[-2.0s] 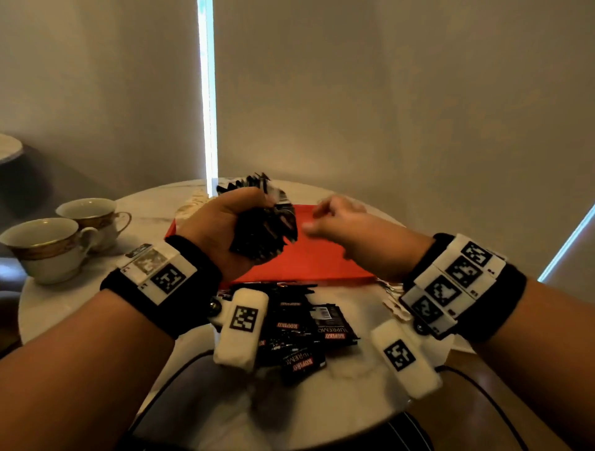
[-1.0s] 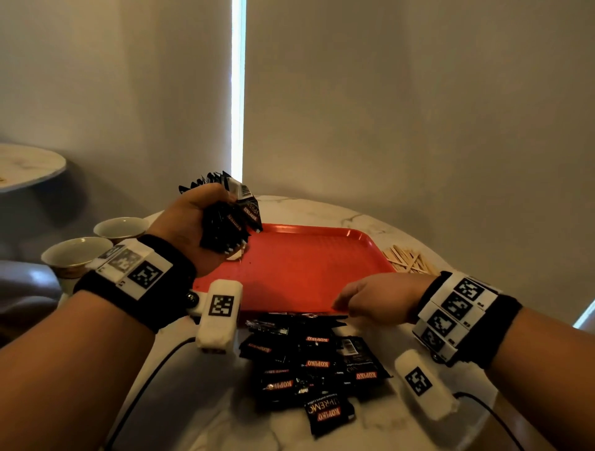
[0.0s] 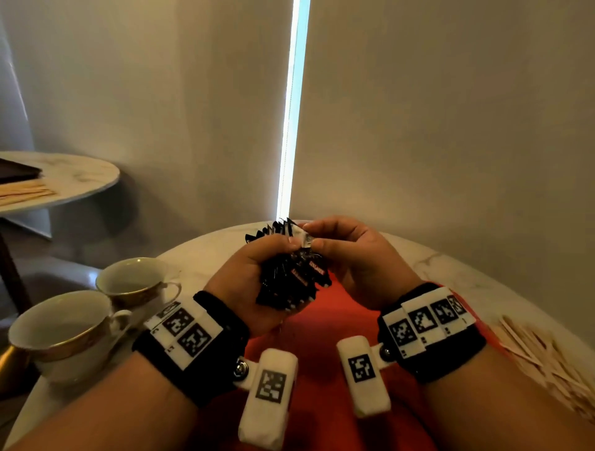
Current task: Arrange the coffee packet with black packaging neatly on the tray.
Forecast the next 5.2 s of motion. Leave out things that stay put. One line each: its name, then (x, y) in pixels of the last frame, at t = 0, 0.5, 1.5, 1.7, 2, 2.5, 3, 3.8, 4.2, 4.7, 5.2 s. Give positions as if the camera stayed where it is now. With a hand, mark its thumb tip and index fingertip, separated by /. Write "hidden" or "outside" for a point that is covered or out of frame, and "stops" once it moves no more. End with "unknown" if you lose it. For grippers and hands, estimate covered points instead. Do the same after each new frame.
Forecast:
bundle of black coffee packets: (287, 266) (285, 274) (288, 265) (294, 266) (291, 268) (289, 267) (284, 278) (276, 270) (271, 268) (250, 249) (251, 251)
black Kopiko coffee packet: hidden hidden hidden hidden hidden hidden hidden hidden (294, 274) (325, 282) (308, 294)
left hand: (300, 241)/(315, 243) (282, 225)/(319, 254) (282, 243)/(311, 248) (267, 234)/(314, 247) (278, 237)/(314, 249) (283, 246)/(313, 252) (296, 255)/(314, 260) (279, 252)/(297, 250) (274, 248)/(293, 247) (251, 230)/(272, 227) (252, 232)/(273, 229)
right hand: (312, 247)/(305, 233) (285, 305)/(308, 258) (306, 257)/(311, 248) (314, 246)/(293, 224) (298, 255)/(300, 241) (293, 268)/(296, 230) (291, 281)/(280, 244) (307, 269)/(282, 251) (299, 273)/(282, 242) (327, 277)/(330, 275) (319, 283)/(317, 281)

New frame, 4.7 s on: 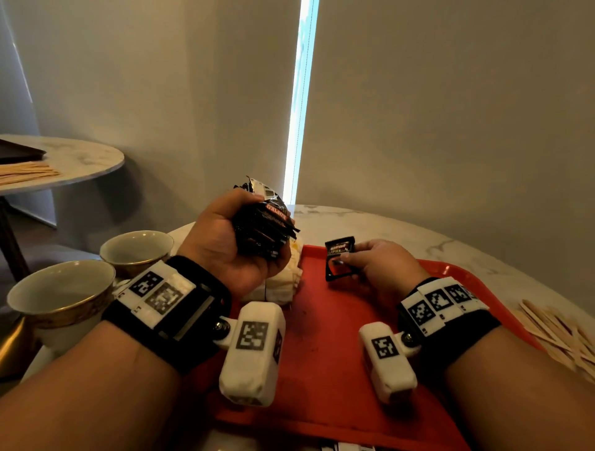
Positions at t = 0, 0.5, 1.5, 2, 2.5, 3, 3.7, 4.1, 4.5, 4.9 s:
bundle of black coffee packets: (263, 220) (264, 222) (264, 225) (274, 234) (274, 237) (270, 237) (278, 235) (264, 229) stops
black Kopiko coffee packet: (340, 259) (323, 269) (315, 268) stops
black Kopiko coffee packet: hidden hidden hidden hidden hidden (332, 210) (322, 231) (345, 251) (347, 268) (347, 269)
left hand: (265, 198)/(286, 199) (266, 199)/(287, 201) (267, 202)/(288, 204) (279, 209)/(300, 213) (278, 200)/(304, 213) (276, 205)/(299, 223) (299, 222)/(303, 221) (273, 208)/(286, 213) stops
right hand: (340, 258)/(343, 256) (332, 263)/(330, 262) (339, 254)/(330, 246) (307, 249)/(292, 203) (305, 254)/(290, 211) (345, 209)/(338, 201) (331, 224)/(324, 217) (353, 248)/(350, 244) (363, 272)/(357, 270) (357, 268)/(359, 267)

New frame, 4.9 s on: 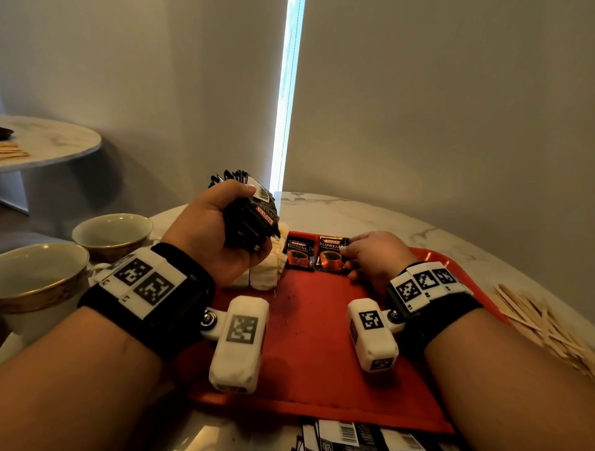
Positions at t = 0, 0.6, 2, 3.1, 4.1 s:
bundle of black coffee packets: (249, 213) (252, 216) (267, 224) (254, 219) (258, 221)
black Kopiko coffee packet: hidden hidden hidden (317, 247) (300, 253)
left hand: (257, 191)/(272, 199) (261, 195)/(275, 202) (269, 185)/(291, 201) (258, 184)/(283, 202) (261, 186)/(283, 202)
right hand: (342, 254)/(344, 252) (336, 249)/(337, 253) (291, 240)/(286, 205) (332, 255)/(326, 240) (316, 257)/(314, 246)

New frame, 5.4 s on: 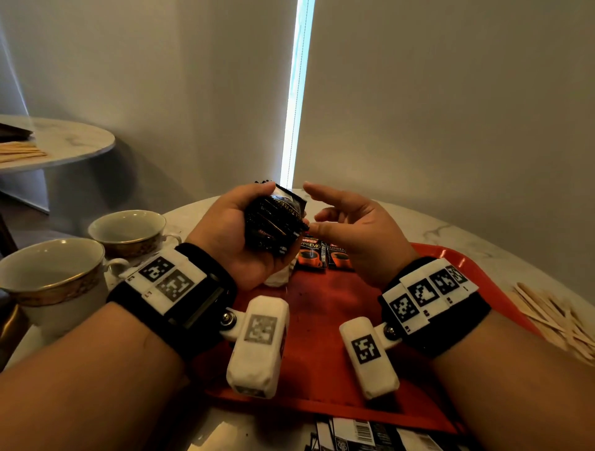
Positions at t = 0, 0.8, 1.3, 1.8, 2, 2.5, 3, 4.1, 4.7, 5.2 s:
black Kopiko coffee packet: hidden (298, 209) (349, 217) (349, 247) (345, 251) (343, 254) stops
left hand: (279, 185)/(305, 202) (277, 182)/(297, 198) (274, 189)/(286, 202) (274, 187)/(288, 202) (275, 190)/(288, 204) (275, 189)/(289, 202) (275, 189)/(289, 202) (282, 193)/(302, 200) (283, 180)/(299, 205) (278, 187)/(293, 202)
right hand: (307, 228)/(306, 183) (305, 232)/(302, 203) (365, 205)/(361, 204) (357, 237)/(360, 235) (354, 241)/(353, 240) (355, 246)/(352, 247) (352, 240)/(355, 246) (316, 229)/(309, 190) (304, 235)/(301, 203) (311, 223)/(307, 206)

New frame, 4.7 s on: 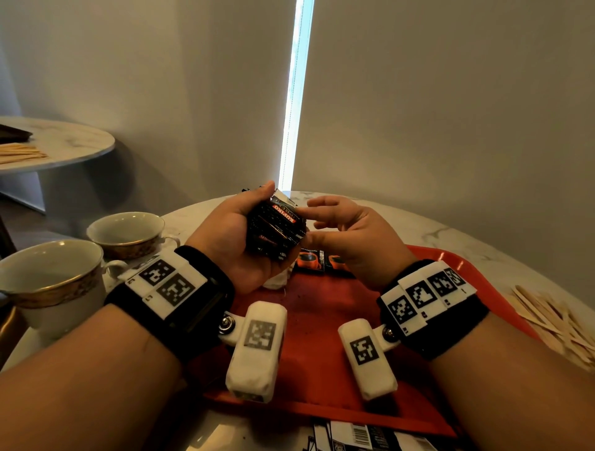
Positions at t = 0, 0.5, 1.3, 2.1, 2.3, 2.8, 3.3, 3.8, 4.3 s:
bundle of black coffee packets: (275, 226) (271, 228) (262, 220) stops
black Kopiko coffee packet: hidden (295, 208) (318, 256) (307, 262) stops
left hand: (282, 183)/(297, 208) (276, 190)/(291, 205) (267, 183)/(276, 197) (267, 182)/(278, 196) (268, 183)/(278, 196) (267, 183)/(278, 195) stops
right hand: (303, 237)/(299, 206) (309, 226)/(305, 209) (333, 250)/(333, 247) (326, 259)/(326, 249) (331, 260)/(328, 249) (332, 256)/(326, 254) (312, 260)/(307, 273) (318, 255)/(310, 261) (312, 254)/(302, 257)

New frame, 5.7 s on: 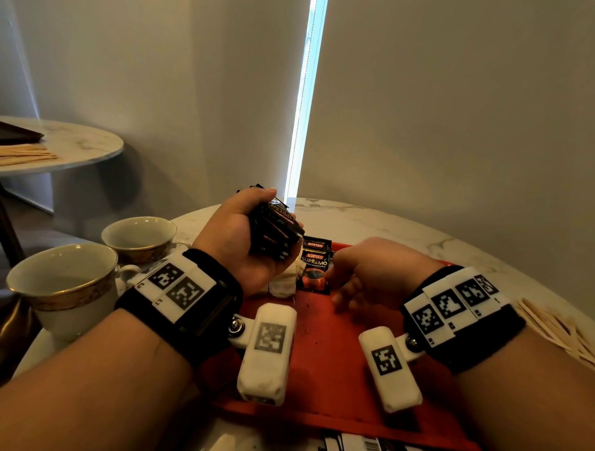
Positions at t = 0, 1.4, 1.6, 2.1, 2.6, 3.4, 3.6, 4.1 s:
bundle of black coffee packets: (274, 227) (280, 237) (280, 235) (279, 234) (278, 234) (297, 240) (297, 237) (304, 230)
black Kopiko coffee packet: hidden (362, 223) (357, 258) (352, 272) (348, 275) (355, 280) stops
left hand: (281, 190)/(292, 200) (289, 203)/(308, 214) (290, 203)/(308, 214) (290, 202)/(308, 213) (289, 202)/(307, 213) (304, 195)/(328, 224) (293, 194)/(327, 210) (304, 206)/(330, 212)
right hand: (335, 271)/(332, 281) (368, 205)/(376, 204) (359, 246)/(367, 247) (350, 259)/(359, 255) (351, 258)/(362, 258) (317, 267)/(318, 230) (314, 263)/(319, 233) (324, 265)/(322, 225)

